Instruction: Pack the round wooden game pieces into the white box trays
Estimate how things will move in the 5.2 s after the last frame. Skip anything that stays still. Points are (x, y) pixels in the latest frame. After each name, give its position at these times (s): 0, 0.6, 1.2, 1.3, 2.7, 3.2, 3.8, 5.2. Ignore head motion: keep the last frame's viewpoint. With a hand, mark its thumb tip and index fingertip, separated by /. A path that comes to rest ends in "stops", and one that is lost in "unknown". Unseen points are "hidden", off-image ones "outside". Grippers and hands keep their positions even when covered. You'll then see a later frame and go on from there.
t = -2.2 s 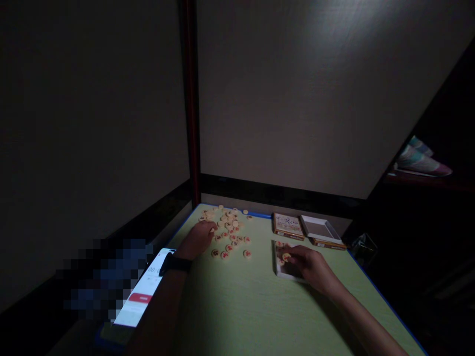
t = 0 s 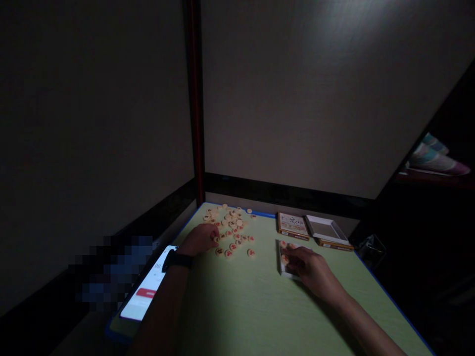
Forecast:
round wooden game piece: (251, 253) (251, 253) (251, 253) (251, 253) (252, 251) (301, 255) (297, 267) (294, 259)
round wooden game piece: (229, 253) (229, 253) (229, 254) (228, 254) (241, 256) (251, 265) (252, 262) (253, 260)
left hand: (213, 245)/(216, 240) (214, 248)/(217, 242) (228, 262)/(228, 249) (227, 262)/(227, 250) (239, 264)/(243, 260) (249, 272)/(255, 267) (250, 267)/(255, 265) (253, 266)/(257, 262)
right hand: (292, 266)/(281, 256) (294, 263)/(292, 258) (290, 263)/(283, 255) (286, 260)/(280, 254) (255, 253)/(248, 247) (300, 255)/(302, 260) (304, 271)/(300, 275) (296, 266)/(293, 264)

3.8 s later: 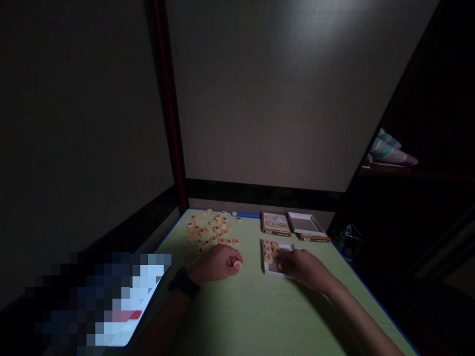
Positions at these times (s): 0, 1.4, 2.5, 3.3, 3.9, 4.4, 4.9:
round wooden game piece: (281, 264) (278, 257) hidden hidden (276, 252) stops
round wooden game piece: (237, 265) (238, 262) (282, 260) (276, 260) stops
left hand: (235, 270)/(241, 267) (238, 268)/(242, 264) (257, 276)/(256, 268) (242, 249)/(243, 243) (215, 240)/(223, 237) (218, 245)/(223, 244) (219, 246)/(222, 245)
right hand: (287, 267)/(284, 272) (280, 263)/(277, 261) (283, 267)/(282, 262) (278, 265)/(276, 259) (286, 264)/(283, 258) (286, 263)/(284, 257) (283, 258)/(281, 252)

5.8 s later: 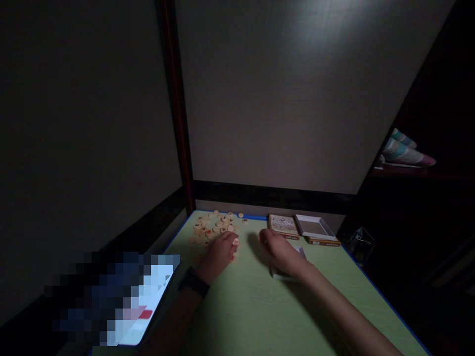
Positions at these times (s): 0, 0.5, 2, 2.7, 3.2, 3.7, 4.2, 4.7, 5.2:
round wooden game piece: (266, 253) (293, 265) (283, 269) (280, 267) hidden hidden hidden hidden hidden
round wooden game piece: (235, 242) (249, 257) (267, 277) (267, 277) (267, 269) (274, 263) (279, 263) (281, 266) (280, 269)
left hand: (235, 242)/(241, 240) (247, 259)/(254, 257) (269, 284)/(274, 281) (270, 285)/(274, 282) (271, 278)/(271, 271) (277, 267)/(267, 259) (269, 274)/(272, 276) stops
right hand: (263, 243)/(259, 244) (295, 268)/(288, 266) (295, 273)/(286, 272) (292, 275)/(280, 270) (286, 264)/(278, 264) (276, 269)/(268, 260) (284, 269)/(277, 264) (287, 269)/(278, 263) (285, 275)/(276, 274)

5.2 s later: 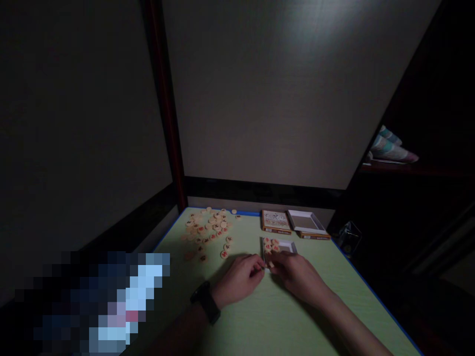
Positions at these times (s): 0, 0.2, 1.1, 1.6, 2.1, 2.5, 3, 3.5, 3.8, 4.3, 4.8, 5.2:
round wooden game piece: hidden hidden hidden hidden hidden hidden hidden (216, 234) (258, 253) (283, 254) (285, 265) (284, 265)
round wooden game piece: hidden hidden hidden hidden hidden hidden hidden hidden hidden (259, 255) (260, 265) (260, 266)
left hand: (261, 272)/(266, 271) (261, 272)/(265, 273) (217, 238)/(221, 234) (212, 239)/(216, 235) (220, 239)/(221, 234) (221, 240)/(219, 237) (211, 236)/(211, 239) (217, 238)/(218, 237) (261, 258)/(254, 250) (266, 266)/(257, 254) (267, 277)/(261, 264) (267, 278)/(263, 266)
right hand: (277, 269)/(268, 268) (276, 270)/(267, 266) (279, 272)/(267, 261) (278, 270)/(267, 261) (277, 267)/(267, 260) (276, 266)/(267, 261) (276, 264)/(270, 261) (277, 258)/(270, 255) (267, 261)/(261, 246) (283, 257)/(279, 260) (289, 268)/(284, 273) (289, 268)/(283, 272)

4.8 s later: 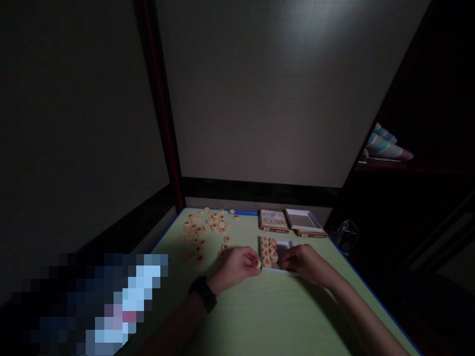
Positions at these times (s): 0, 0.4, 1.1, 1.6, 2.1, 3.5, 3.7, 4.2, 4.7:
white box tray: (279, 255) (279, 255) (279, 255) (279, 255) (279, 255) (279, 255) (280, 256) (274, 262) (272, 263)
round wooden game piece: (282, 263) (281, 263) (275, 264) hidden hidden (270, 272) stops
round wooden game piece: (258, 264) (258, 265) (258, 266) (263, 263) (273, 259) hidden hidden hidden hidden
left hand: (265, 275)/(259, 263) (265, 277)/(261, 265) (262, 277)/(263, 265) (264, 269)/(270, 262) (268, 265)/(271, 258) (259, 269)/(262, 262) (253, 260)/(255, 255) (211, 231)/(212, 226) (204, 232)/(204, 228)
right hand: (287, 266)/(282, 271) (287, 267)/(281, 270) (285, 266)/(280, 268) (263, 261)/(273, 262) (270, 257)/(281, 256) (294, 246)/(292, 237) (292, 250)/(288, 248) (286, 254)/(279, 250) (284, 255)/(277, 250)

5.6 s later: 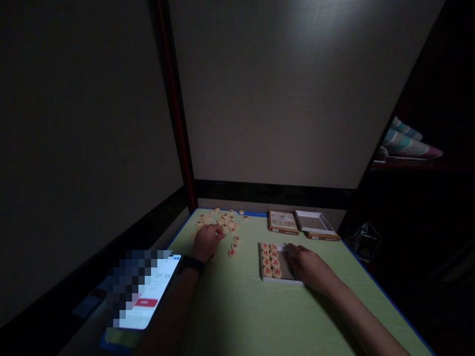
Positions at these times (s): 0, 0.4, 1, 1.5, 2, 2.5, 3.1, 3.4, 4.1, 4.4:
round wooden game piece: hidden (219, 227) (237, 224) (269, 252) (279, 244) (284, 240) (280, 246) (278, 248) stops
round wooden game piece: hidden hidden hidden hidden (253, 235) (218, 225) (216, 228) hidden hidden hidden
left hand: (220, 233)/(221, 235) (217, 229)/(219, 224) (238, 222)/(239, 222) (272, 252)/(270, 248) (258, 239)/(256, 231) (221, 229)/(221, 224) (217, 232)/(218, 228) (217, 229)/(216, 227) (222, 235)/(221, 232) (220, 234)/(221, 230)
right hand: (293, 258)/(287, 252) (292, 258)/(287, 253) (292, 242)/(290, 235) (270, 257)/(264, 250) (276, 248)/(276, 240) (280, 243)/(282, 238) (278, 250)/(275, 243) (275, 252)/(276, 246) (275, 252)/(272, 247) (275, 253)/(272, 247)

